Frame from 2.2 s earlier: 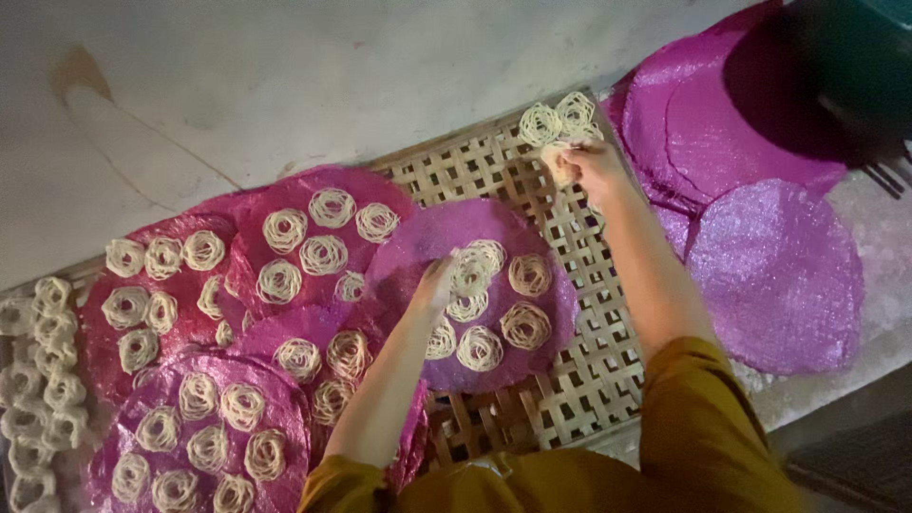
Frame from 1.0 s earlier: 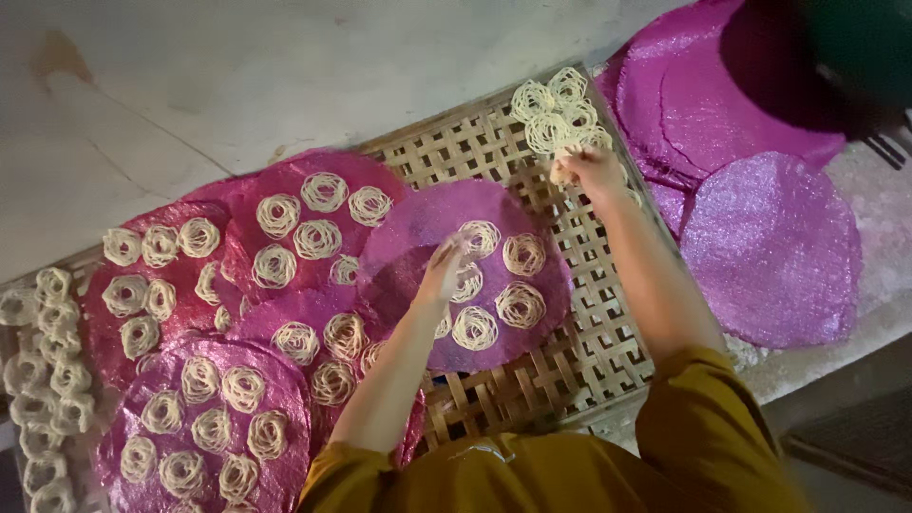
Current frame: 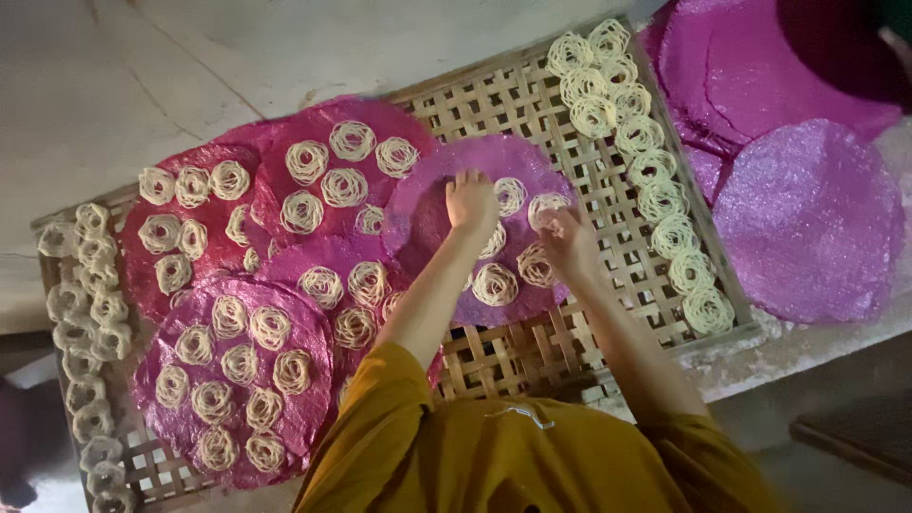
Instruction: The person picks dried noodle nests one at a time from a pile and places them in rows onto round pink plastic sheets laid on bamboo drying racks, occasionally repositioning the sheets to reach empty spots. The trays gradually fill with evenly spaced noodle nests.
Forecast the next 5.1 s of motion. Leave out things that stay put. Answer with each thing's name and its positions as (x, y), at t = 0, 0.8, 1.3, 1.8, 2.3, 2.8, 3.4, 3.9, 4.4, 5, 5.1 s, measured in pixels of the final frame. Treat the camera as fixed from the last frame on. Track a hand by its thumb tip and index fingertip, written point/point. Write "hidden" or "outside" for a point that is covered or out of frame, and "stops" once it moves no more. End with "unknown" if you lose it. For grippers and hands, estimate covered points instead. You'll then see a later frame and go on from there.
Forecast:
light purple round plastic sheet: (482, 231) (482, 231) (498, 232) (521, 224) (518, 225) (493, 228) (510, 219) (512, 218) (488, 221) (488, 220) (495, 218)
pale noodle nest: (506, 197) (616, 162) (598, 150) stops
pale noodle nest: (457, 271) (457, 271) (457, 271) (498, 248) (526, 260) (605, 177) stops
pale noodle nest: (490, 238) (490, 238) (490, 238) (490, 238) (490, 238) (490, 238) (526, 234) (554, 232) (610, 208) (620, 210) (619, 208)
left hand: (489, 188)/(483, 177) (432, 261)/(415, 239) (427, 263)/(389, 238) (481, 249)/(484, 249) (466, 248)/(472, 236) (429, 256)/(412, 260) (479, 239)/(472, 235) (477, 246)/(486, 244) (420, 254)/(419, 245) (444, 280)/(443, 281) (457, 275)/(461, 277)
right hand: (543, 228)/(546, 212) (621, 143)/(617, 151) (616, 142)/(627, 128) (498, 257)/(503, 237) (530, 258)/(525, 253) (612, 177)/(616, 159) (525, 230)/(532, 217) (553, 241)/(544, 225) (621, 203)/(628, 195) (632, 201)/(672, 184) (583, 217)/(577, 212)

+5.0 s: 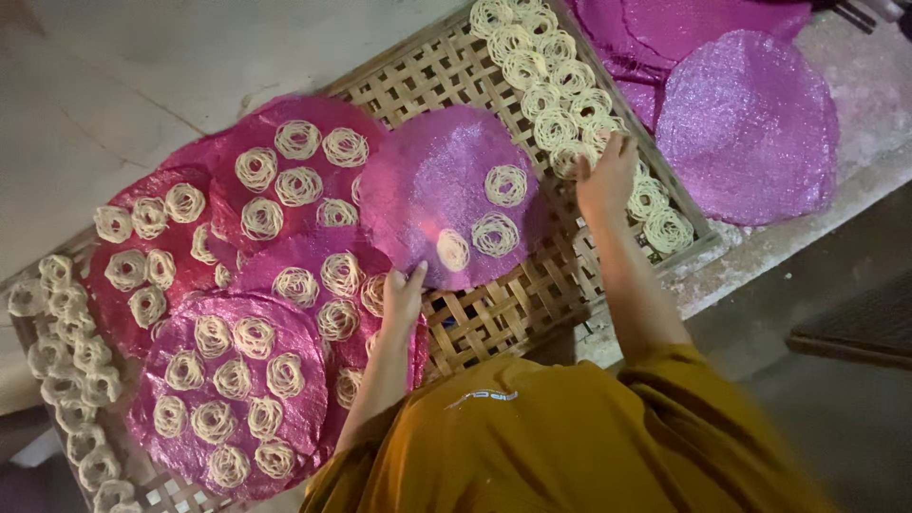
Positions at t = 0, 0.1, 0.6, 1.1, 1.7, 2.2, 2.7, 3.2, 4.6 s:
light purple round plastic sheet: (450, 197) (455, 193) (471, 190) (445, 202) (444, 200) (456, 195) (429, 222) (430, 223) (445, 253)
pale noodle nest: (452, 249) (452, 249) (503, 234) (585, 190) stops
pale noodle nest: (494, 234) (494, 234) (494, 234) (494, 234) (494, 234) (510, 230) (587, 233) (606, 217) (609, 221)
pale noodle nest: (504, 185) (504, 185) (504, 185) (504, 185) (504, 185) (504, 185) (504, 185) (504, 185) (568, 277)
left hand: (422, 266)/(422, 268) (433, 257)/(438, 259) (472, 248)/(475, 240) (409, 262)/(385, 266) (443, 271)/(436, 267) (464, 259)/(473, 260) (406, 318)/(405, 288) (451, 278)/(433, 247) (492, 263)/(489, 242)
right hand: (584, 150)/(617, 125) (540, 175)/(534, 172) (500, 235)/(496, 238) (591, 186)/(595, 181) (591, 189)/(615, 168) (508, 233)/(499, 229) (592, 218)/(582, 213) (611, 221)/(622, 206) (570, 288)/(562, 289)

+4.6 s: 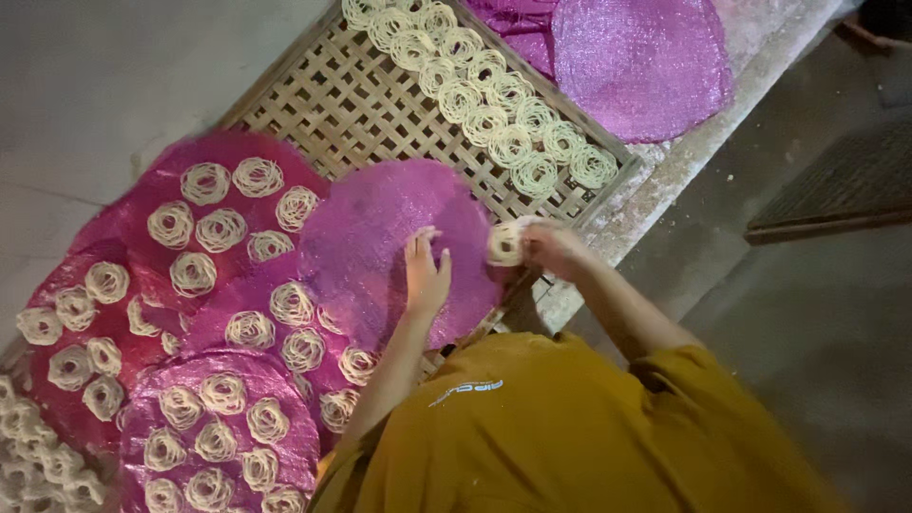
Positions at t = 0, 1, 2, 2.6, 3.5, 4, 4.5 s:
light purple round plastic sheet: (398, 254) (398, 250) (639, 31) (649, 75) stops
magenta round plastic sheet: (291, 349) (291, 349) (291, 349) (291, 349) (322, 341) (314, 339) (311, 352)
pale noodle nest: (507, 242) (562, 197) stops
left hand: (447, 249)/(437, 230) (439, 263)/(430, 244) (429, 317)/(410, 304) (351, 296)/(316, 284) (297, 358)/(273, 355) (262, 371)/(236, 384) (259, 353)/(226, 352)
right hand: (528, 251)/(522, 254) (547, 196)/(552, 179) (716, 29)/(757, 3) (512, 154)/(516, 128) (361, 254)/(363, 221) (357, 257)/(364, 219) (360, 263)/(366, 259)

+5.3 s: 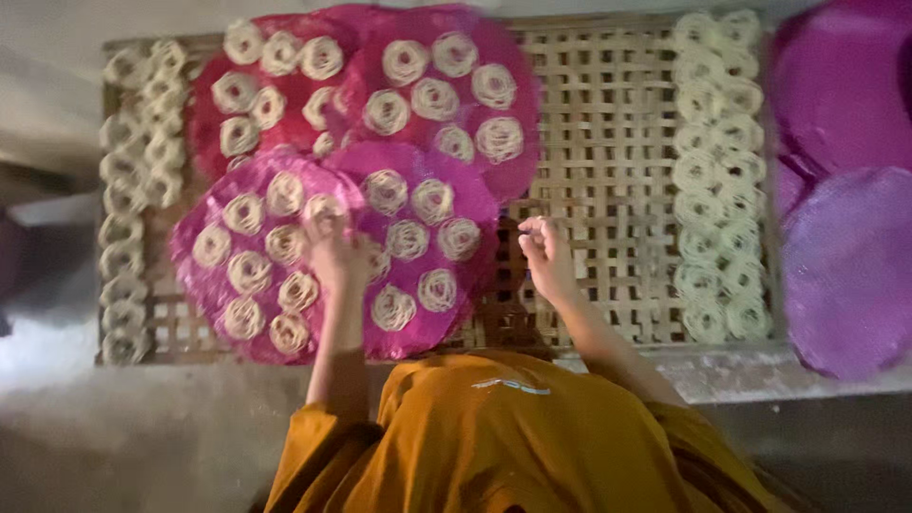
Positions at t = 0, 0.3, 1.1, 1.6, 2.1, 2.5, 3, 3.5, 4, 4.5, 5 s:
magenta round plastic sheet: (406, 245) (406, 245) (514, 200) stops
shiny pink round plastic sheet: (268, 254) (245, 252) (347, 246) stops
pale noodle nest: (430, 200) (430, 200) (430, 200) (557, 160) (552, 156) (650, 62) (652, 44) (659, 37) stops
pale noodle nest: (385, 191) (385, 191) (385, 191) (385, 191) (385, 191) (385, 191) (517, 154) (569, 152) (643, 81) (653, 73) (656, 71)
pale noodle nest: hidden (468, 146) (468, 146) (468, 146) (468, 146) (468, 146) (468, 146) (468, 146) (468, 146) (465, 154) (503, 158)
left hand: (353, 237)/(341, 227) (249, 239)/(242, 230) (512, 238)/(511, 217) (493, 187)/(497, 168) (482, 178)/(477, 148) (495, 173)/(489, 163) (499, 174)/(498, 164) (552, 171)/(549, 162) (445, 181)/(428, 155) (446, 166)/(433, 153) (501, 164)/(500, 161)
right hand: (523, 235)/(524, 228) (584, 249)/(580, 245) (570, 189)/(572, 188) (547, 194)/(548, 182) (550, 171)/(552, 163) (645, 58)/(646, 67) (652, 56)/(668, 37) (562, 161)/(551, 178) (644, 90)/(650, 81) (615, 97)/(634, 68) (538, 179)/(531, 172)

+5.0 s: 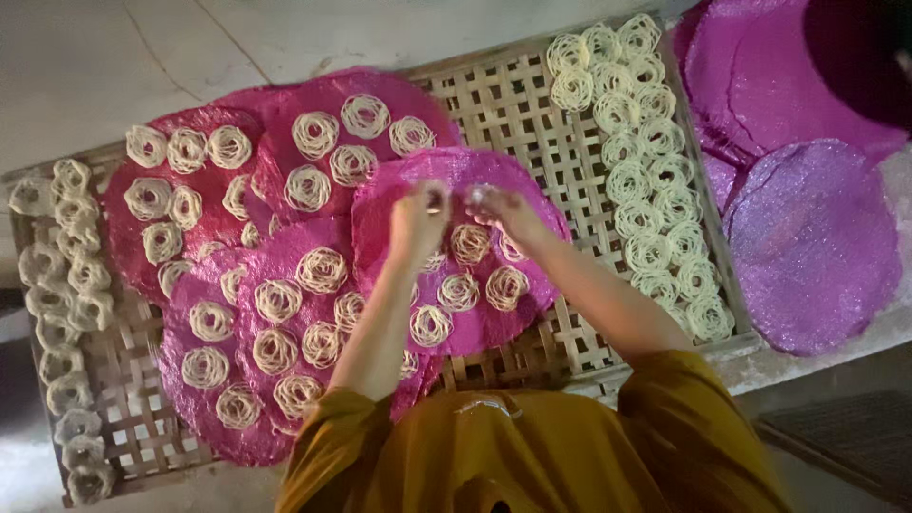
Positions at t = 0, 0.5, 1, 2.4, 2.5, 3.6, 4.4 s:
pale noodle nest: (439, 204) (564, 140) (578, 123) stops
pale noodle nest: (470, 244) (470, 244) (470, 244) (586, 159) (586, 159) (587, 150) (587, 150)
pale noodle nest: (514, 244) (514, 244) (514, 244) (514, 244) (514, 244) (587, 179) (590, 180)
pale noodle nest: (423, 249) (423, 249) (423, 249) (423, 249) (423, 249) (423, 249) (495, 255)
left hand: (445, 200)/(444, 196) (479, 243)/(469, 205) (455, 237)/(449, 224) (498, 238)/(492, 222) (500, 236)/(491, 219) (405, 237)/(391, 223) (496, 262)/(484, 232)
right hand: (486, 205)/(478, 200) (566, 122)/(561, 120) (586, 121)/(600, 93) (591, 151)/(601, 125) (587, 153)/(606, 126) (589, 176)/(598, 155) (503, 235)/(490, 235)

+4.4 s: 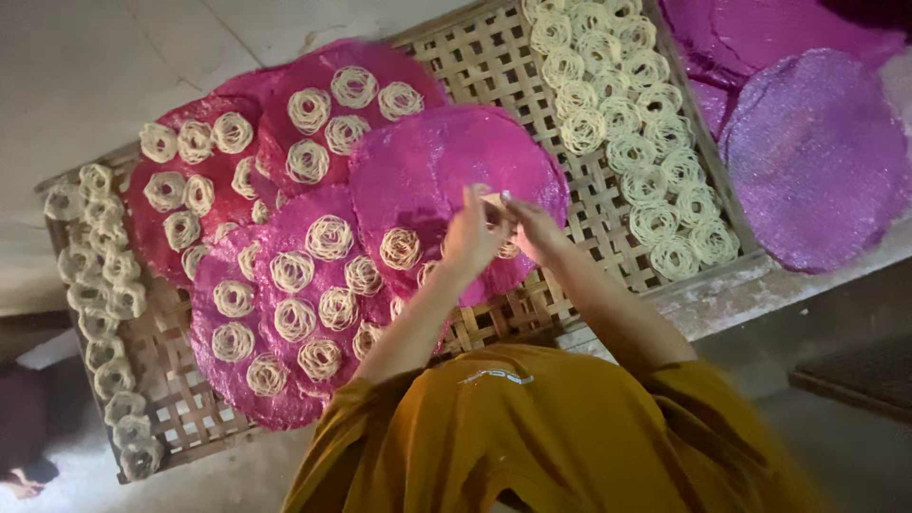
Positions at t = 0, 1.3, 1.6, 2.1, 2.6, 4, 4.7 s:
pale noodle nest: (494, 211) (593, 163) stops
pale noodle nest: (507, 245) (545, 241) (582, 236) (598, 194) stops
pale noodle nest: (462, 245) (462, 245) (462, 245) (462, 245) (462, 243) (614, 229) (614, 231)
pale noodle nest: (429, 274) (429, 274) (429, 274) (429, 274) (429, 274) (440, 276) (581, 271)
left hand: (499, 223)/(484, 197) (546, 258)/(536, 232) (532, 261)/(533, 230) (443, 248)/(433, 223) (448, 239)/(439, 230) (428, 268)/(422, 262) (524, 282)/(526, 269)
right hand: (505, 200)/(492, 203) (552, 228)/(539, 230) (586, 224)/(575, 211) (608, 189)/(608, 167) (550, 236)/(551, 214) (626, 231)/(640, 203) (590, 272)/(582, 264)

